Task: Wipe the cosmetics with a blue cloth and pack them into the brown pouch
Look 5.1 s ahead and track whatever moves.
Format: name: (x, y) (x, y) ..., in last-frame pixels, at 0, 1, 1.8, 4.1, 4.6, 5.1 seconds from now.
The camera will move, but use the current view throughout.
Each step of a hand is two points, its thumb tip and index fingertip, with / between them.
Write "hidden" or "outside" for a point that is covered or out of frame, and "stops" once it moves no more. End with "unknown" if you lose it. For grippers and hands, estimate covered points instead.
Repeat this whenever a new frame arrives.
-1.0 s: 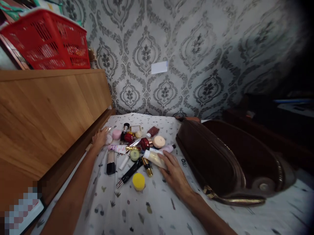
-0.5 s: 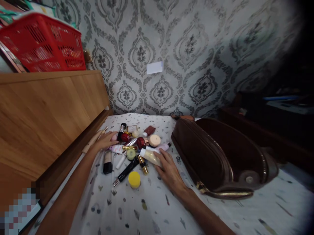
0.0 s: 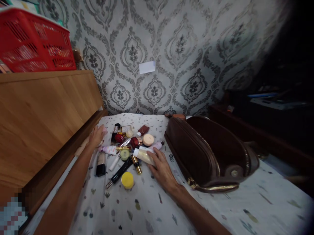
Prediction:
red jar with dark gold-rimmed top: (119, 138) (112, 130) (118, 129) stops
cream tube with white cap: (144, 155) (144, 155) (153, 147) (155, 136) stops
peach-lidded round jar: (148, 140) (148, 140) (148, 136) (150, 124) stops
left hand: (104, 131)/(104, 126) (115, 132)/(110, 127) (149, 150)/(151, 142) unknown
right hand: (151, 163)/(146, 152) (152, 164)/(147, 152) (157, 156)/(159, 145) (158, 156)/(156, 150) stops

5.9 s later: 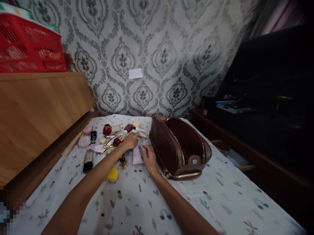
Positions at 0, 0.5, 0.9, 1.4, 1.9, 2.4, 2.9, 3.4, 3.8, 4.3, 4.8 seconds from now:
blue cloth: (128, 151) (128, 151) (125, 146) (118, 133) (106, 130) (112, 137) (119, 145) (98, 165) (91, 182) (73, 175) (61, 164)
red jar with copper lid: (118, 140) (118, 140) (118, 140) (118, 140) (118, 140) (127, 143) (123, 143) (125, 156) (125, 158) stops
pale pink tube: (137, 155) (136, 153) (135, 151) (140, 154) (140, 153) (140, 153) (136, 147) (139, 147) stops
yellow-lidded jar: (113, 174) (113, 174) (113, 174) (113, 174) (113, 174) (113, 174) (113, 174) (113, 174) (110, 175) (89, 168) (74, 164)
long black tube: (106, 167) (106, 167) (106, 167) (106, 167) (106, 167) (106, 167) (106, 167) (106, 167) (111, 161) (101, 161) (101, 161)
left hand: (140, 141)/(138, 136) (124, 132)/(124, 131) (124, 148)/(129, 140) (118, 132)/(117, 130) (105, 127)/(103, 126) (129, 146)/(127, 140) (125, 147)/(125, 140) (121, 151)/(123, 140) (111, 177)/(111, 170) (86, 172)/(87, 165) (67, 164)/(73, 159)
right hand: (144, 149)/(141, 147) (137, 151)/(137, 148) (136, 159)/(134, 148) (144, 162)/(140, 152) (144, 161)/(140, 152) (143, 162)/(140, 152) (143, 155)/(136, 146) (126, 157)/(128, 148) (126, 160)/(130, 150) stops

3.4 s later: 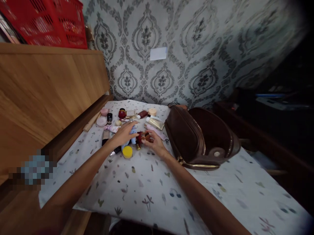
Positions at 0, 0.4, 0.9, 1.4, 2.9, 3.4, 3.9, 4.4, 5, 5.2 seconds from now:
blue cloth: (133, 136) (121, 151) (101, 145) (90, 135) (159, 144) (153, 156) (143, 161) (142, 165) (141, 159) (141, 160)
red jar with copper lid: (144, 137) (143, 139) (144, 140) (145, 139) (162, 145) (156, 153) (150, 152) (151, 153) (151, 149) (151, 149)
yellow-lidded jar: (128, 152) (127, 153) (108, 144) (96, 139) stops
long black tube: (117, 150) (128, 141) (120, 138) stops
left hand: (137, 134)/(140, 124) (127, 155)/(127, 149) (105, 147)/(106, 141) (89, 138)/(94, 135) (141, 140)/(142, 131) (147, 141)/(148, 139) (144, 141)/(146, 146) (148, 147)/(152, 140) (142, 139)/(145, 143) (145, 141)/(146, 143)
right hand: (142, 140)/(144, 132) (142, 143)/(146, 134) (142, 143)/(146, 134) (143, 143)/(147, 134) (150, 149)/(155, 137) (146, 158)/(148, 145) (148, 155)/(147, 141) (145, 157)/(150, 145) (153, 151)/(151, 141) (157, 146)/(152, 143)

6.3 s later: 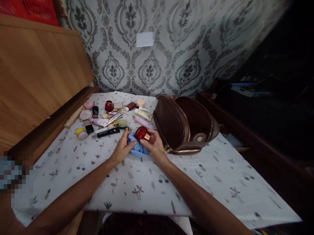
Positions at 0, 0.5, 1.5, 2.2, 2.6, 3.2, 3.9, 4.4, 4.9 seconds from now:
blue cloth: (137, 146) (136, 146) (132, 148) (133, 145) (137, 145) (132, 148) (133, 148) (137, 148) (141, 151)
red jar with copper lid: (143, 134) (145, 136) (139, 140) (141, 142) (142, 143) (143, 140) (147, 136) (149, 135) (155, 136)
left hand: (137, 141)/(134, 136) (138, 141)/(135, 135) (134, 136)/(135, 133) (135, 137)/(139, 134) (139, 143)/(144, 139) (134, 136)/(136, 135) (134, 135)/(134, 132) (141, 139)/(138, 133) (149, 138)/(145, 133)
right hand: (140, 140)/(147, 132) (150, 131)/(141, 135) (135, 149)/(139, 137) (137, 148)/(138, 134) (137, 148)/(138, 135) (137, 144)/(142, 132) (144, 141)/(145, 131) (152, 129)/(145, 133) (163, 128)/(150, 129)

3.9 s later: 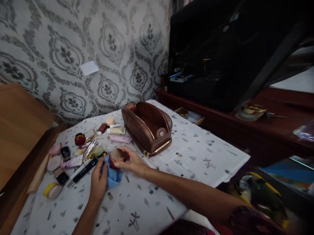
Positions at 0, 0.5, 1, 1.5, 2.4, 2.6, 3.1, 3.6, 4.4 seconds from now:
blue cloth: (113, 174) (117, 173) (118, 175) (120, 177) hidden hidden (145, 145) (145, 147) hidden
red jar with copper lid: (118, 157) (121, 154) (122, 154) (134, 139) (153, 116) (152, 114) (139, 117) (135, 120) (137, 121)
left hand: (108, 162)/(110, 157) (116, 161)/(114, 155) (119, 158)/(116, 154) (116, 156)/(114, 151) (152, 145)/(154, 135) (151, 143)/(152, 129) (149, 144)/(143, 139) (148, 144)/(145, 138) (152, 147)/(145, 141)
right hand: (114, 165)/(115, 152) (119, 148)/(118, 154) (123, 145)/(117, 149) unknown

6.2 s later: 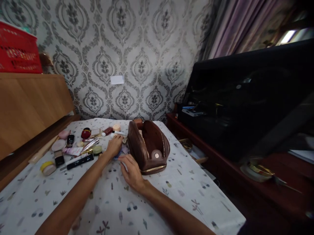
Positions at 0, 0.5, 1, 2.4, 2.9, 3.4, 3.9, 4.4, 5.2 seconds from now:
blue cloth: (118, 155) (116, 157) (113, 152) (111, 171) (111, 167) (112, 168) (111, 168) (110, 166) (111, 168)
cream tube with white cap: (124, 140) (123, 140) hidden (119, 166) (118, 164) (119, 163) (118, 166) stops
left hand: (120, 141)/(124, 140) (124, 143)/(123, 138) (121, 141)/(120, 136) (112, 171)/(117, 162) (106, 169)/(112, 158) (103, 171)/(112, 159) (105, 170)/(111, 161) (106, 168)/(111, 159) (102, 169)/(112, 158)
right hand: (122, 165)/(114, 162) (123, 167)/(117, 166) (123, 168)/(116, 167) (113, 173)/(118, 156) (119, 171)/(116, 161) (115, 163)/(115, 155) (113, 142)/(115, 139) (116, 140)/(118, 136) (107, 143)/(108, 143)

